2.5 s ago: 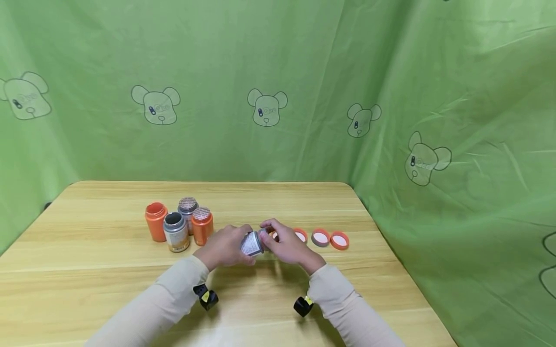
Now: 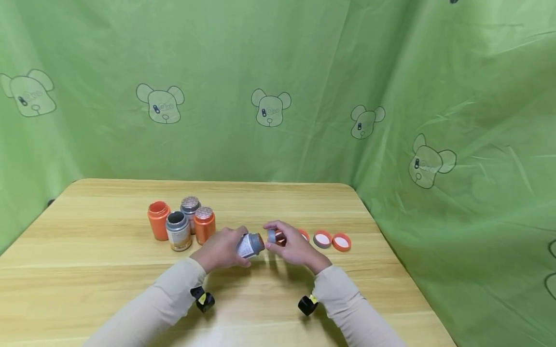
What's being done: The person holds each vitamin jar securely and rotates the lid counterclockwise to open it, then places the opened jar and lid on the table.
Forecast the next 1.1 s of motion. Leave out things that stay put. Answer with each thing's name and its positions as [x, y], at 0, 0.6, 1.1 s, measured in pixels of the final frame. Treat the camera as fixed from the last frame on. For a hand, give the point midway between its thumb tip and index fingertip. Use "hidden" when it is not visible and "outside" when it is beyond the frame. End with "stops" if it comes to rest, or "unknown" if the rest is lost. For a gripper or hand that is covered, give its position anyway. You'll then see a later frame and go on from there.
gray screw lid: [272, 237] [264, 246] [263, 241]
left hand: [264, 249] [259, 244] [255, 235]
right hand: [278, 236] [278, 249] [277, 241]

